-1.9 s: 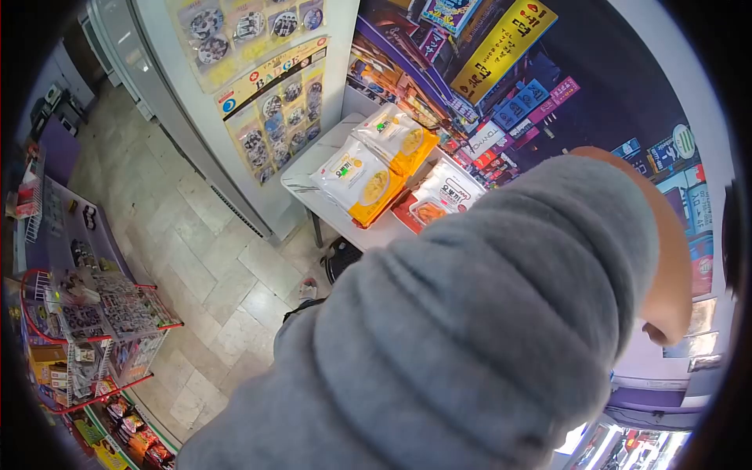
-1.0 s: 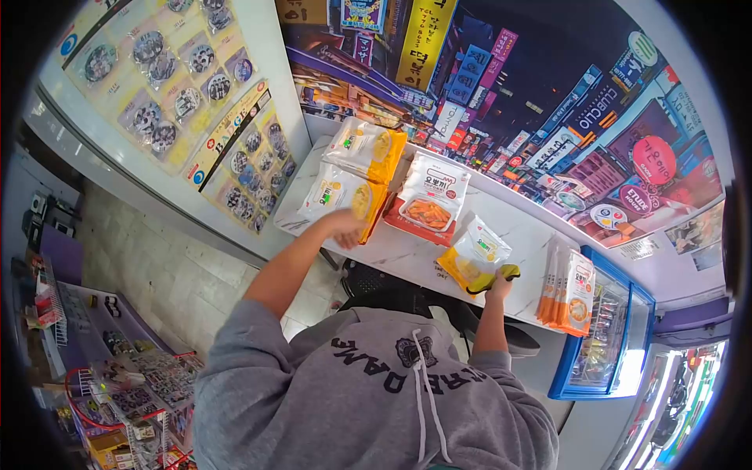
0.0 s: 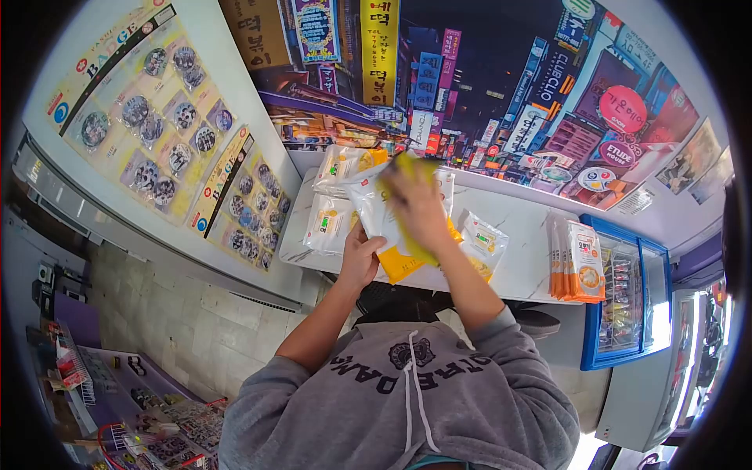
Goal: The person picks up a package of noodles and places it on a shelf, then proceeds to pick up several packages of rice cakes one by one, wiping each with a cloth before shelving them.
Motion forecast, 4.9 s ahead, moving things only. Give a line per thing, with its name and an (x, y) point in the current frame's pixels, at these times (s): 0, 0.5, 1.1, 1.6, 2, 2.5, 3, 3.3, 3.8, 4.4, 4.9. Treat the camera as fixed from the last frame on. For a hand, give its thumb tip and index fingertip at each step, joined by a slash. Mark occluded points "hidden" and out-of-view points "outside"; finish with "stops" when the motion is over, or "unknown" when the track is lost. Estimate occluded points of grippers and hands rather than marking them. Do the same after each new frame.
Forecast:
yellow and dark gray cloth: (411, 206) (456, 206) (481, 268) (500, 275) (514, 275) (530, 274) (373, 222) (400, 213) (412, 220) (413, 217) (436, 255)
white and yellow rice cake package: (390, 223) (409, 212) (451, 237) (486, 249) stops
white and yellow rice cake package: (329, 226) (329, 226) (329, 226) (329, 226) (329, 226) (329, 223) (360, 192) (378, 191) (382, 187) (375, 191) (383, 208)
left hand: (386, 240)/(380, 212) (399, 243)/(390, 207) (443, 239)/(438, 224) (383, 240)/(379, 236) (340, 247)/(341, 254) (329, 235)/(326, 233) (352, 230)/(361, 212) (380, 240)/(388, 218) (386, 241)/(388, 210) (382, 246)/(387, 215) (390, 221)/(393, 210)
right hand: (398, 201)/(395, 174) (443, 215)/(449, 189) (488, 250)/(476, 241) (504, 255)/(510, 251) (531, 259)/(531, 261) (548, 258)/(548, 255) (368, 234)/(366, 209) (396, 225)/(389, 199) (409, 241)/(398, 216) (403, 248)/(395, 224) (447, 229)/(443, 215)

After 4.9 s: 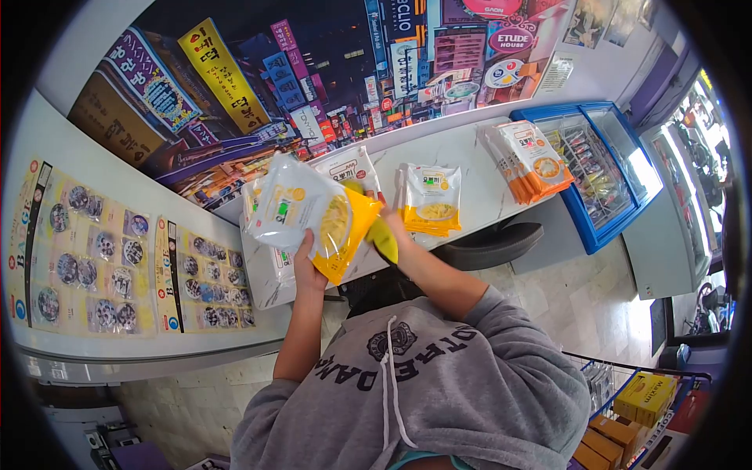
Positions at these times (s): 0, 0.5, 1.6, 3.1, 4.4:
yellow and dark gray cloth: (380, 233) hidden (495, 206) (495, 206) hidden
white and yellow rice cake package: (311, 216) (395, 223) (432, 191) (255, 409) (153, 443)
left hand: (312, 232)/(312, 218) (386, 234)/(387, 224) (422, 196)/(402, 192) (253, 423)/(253, 411) (159, 452)/(159, 447)
right hand: (369, 207)/(359, 196) (410, 219)/(399, 213) (448, 207)/(453, 207) (284, 393)/(273, 379) (162, 433)/(159, 427)

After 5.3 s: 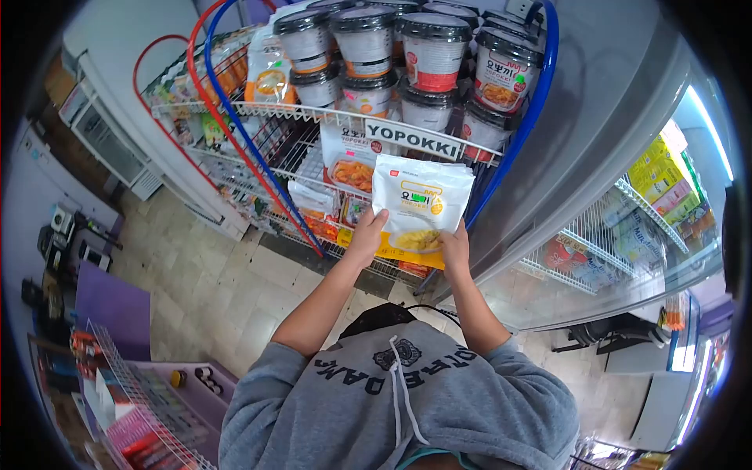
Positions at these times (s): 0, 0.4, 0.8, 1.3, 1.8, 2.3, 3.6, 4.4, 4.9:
white and yellow rice cake package: (417, 209) (427, 193) (431, 189) hidden hidden hidden hidden hidden hidden
left hand: (386, 211)/(390, 202) (405, 175)/(409, 172) (411, 176)/(410, 161) (430, 151)/(428, 147) (433, 144)/(431, 143) (430, 148)/(429, 151) (563, 394)/(571, 392) (618, 329)/(617, 328) (622, 296)/(615, 300)
right hand: (441, 234)/(446, 211) (451, 208)/(466, 193) (456, 203)/(467, 189) (476, 170)/(479, 168) (477, 159)/(476, 157) (469, 156)/(467, 157) (562, 423)/(562, 415) (634, 371)/(632, 366) (655, 344)/(652, 342)

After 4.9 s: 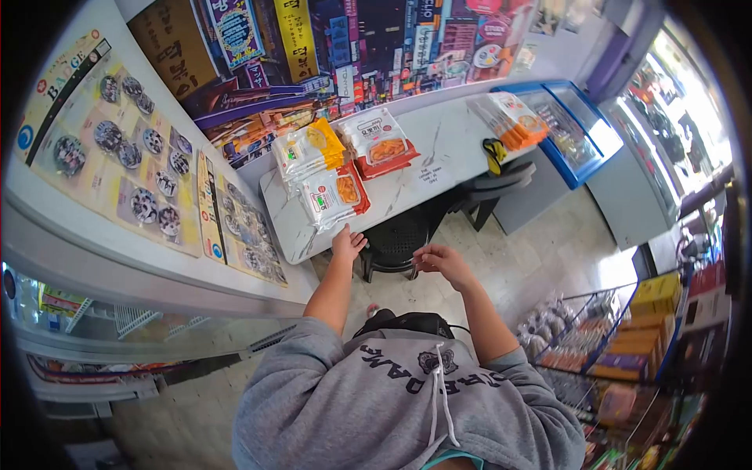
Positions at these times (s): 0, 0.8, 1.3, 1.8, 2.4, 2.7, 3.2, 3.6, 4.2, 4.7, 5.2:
yellow and dark gray cloth: (493, 153) (493, 142) (463, 140) (412, 150) (435, 107) (467, 162) (475, 160) (479, 159) (422, 143) (419, 147) (458, 114)
white and red rice cake package: (334, 195) (330, 210) (342, 208) (385, 141) (410, 134) (429, 132) (451, 148) (446, 157) stops
white and red rice cake package: hidden hidden hidden hidden (367, 176) (367, 176) (367, 176) (340, 208) (385, 163) (434, 118) (467, 104)
left hand: (346, 223)/(350, 229) (332, 227)/(332, 229) (343, 229)/(341, 226) (383, 169)/(365, 158) (410, 150)/(388, 135) (417, 131)/(404, 130) (410, 161)/(404, 163) (349, 228)/(347, 237) (387, 206)/(368, 195) (422, 167)/(394, 151) (453, 154)/(430, 134)
right hand: (425, 256)/(417, 255) (488, 153)/(484, 149) (462, 136)/(458, 134) (398, 149)/(377, 135) (430, 103)/(416, 90) (444, 128)/(426, 130) (464, 133)/(458, 133) (456, 142)/(459, 142) (416, 161)/(404, 144) (411, 152)/(399, 131) (455, 132)/(445, 116)

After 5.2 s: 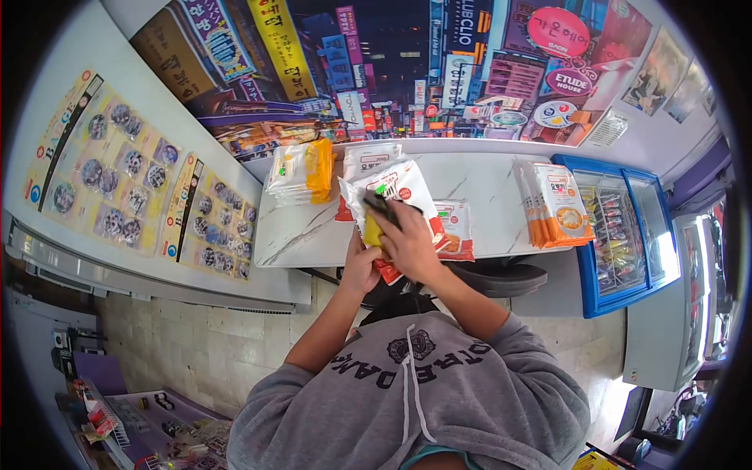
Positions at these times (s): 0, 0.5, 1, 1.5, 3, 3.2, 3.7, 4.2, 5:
yellow and dark gray cloth: (380, 220) (454, 278) (503, 236) stops
white and red rice cake package: (396, 209) (450, 213) (449, 223) (451, 221) (129, 374) (117, 359) (87, 303) (91, 265) hidden
left hand: (385, 255)/(376, 217) (425, 232)/(424, 223) (427, 237)/(417, 231) (428, 239)/(421, 227) (140, 388)/(141, 386) (126, 373)/(127, 370) (100, 308)/(99, 305) (109, 260)/(110, 258) (121, 246)/(124, 241)
right hand: (394, 231)/(382, 208) (462, 220)/(448, 216) (491, 224)/(493, 215) (477, 229)/(475, 222) (141, 355)/(139, 353) (130, 344)/(127, 339) (105, 296)/(101, 287) (113, 256)/(112, 248) (133, 233)/(140, 230)

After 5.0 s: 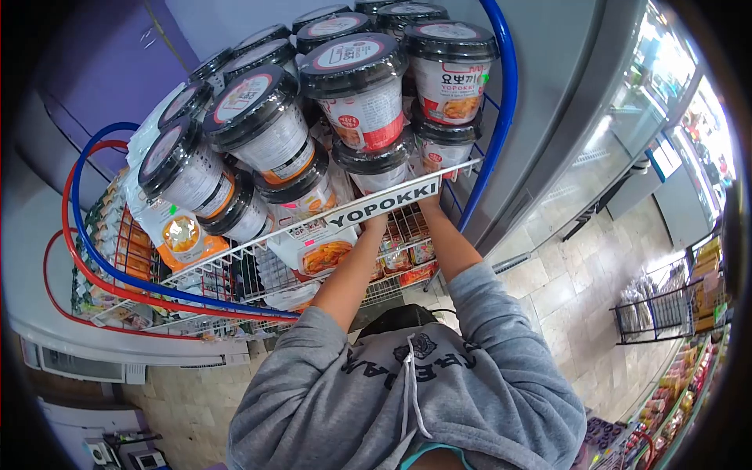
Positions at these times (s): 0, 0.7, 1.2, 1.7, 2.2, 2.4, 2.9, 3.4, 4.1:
yellow and dark gray cloth: (627, 151) (627, 151) (627, 151) (627, 151) (627, 151) (627, 151) (623, 150) (626, 134) (618, 129)
stack of white and yellow packages: (562, 118) (562, 118) (562, 118) (562, 118) (562, 118) (562, 118) (561, 119) (578, 150) hidden
white and yellow rice cake package: hidden hidden hidden hidden hidden hidden hidden (575, 146) (608, 123)
left hand: (387, 198)/(376, 194) (538, 261)/(548, 246) (641, 281)/(646, 277) (622, 193)/(620, 186) (588, 149)/(587, 150) (571, 142)/(570, 141) (568, 140)/(569, 138) (579, 166)/(578, 169) (611, 133)/(600, 124)
right hand: (413, 171)/(416, 171) (560, 264)/(555, 253) (649, 293)/(646, 288) (650, 212)/(647, 210) (639, 163)/(637, 159) (631, 155)/(632, 149) (622, 152)/(621, 146) (628, 133)/(624, 126) (621, 135)/(616, 122)

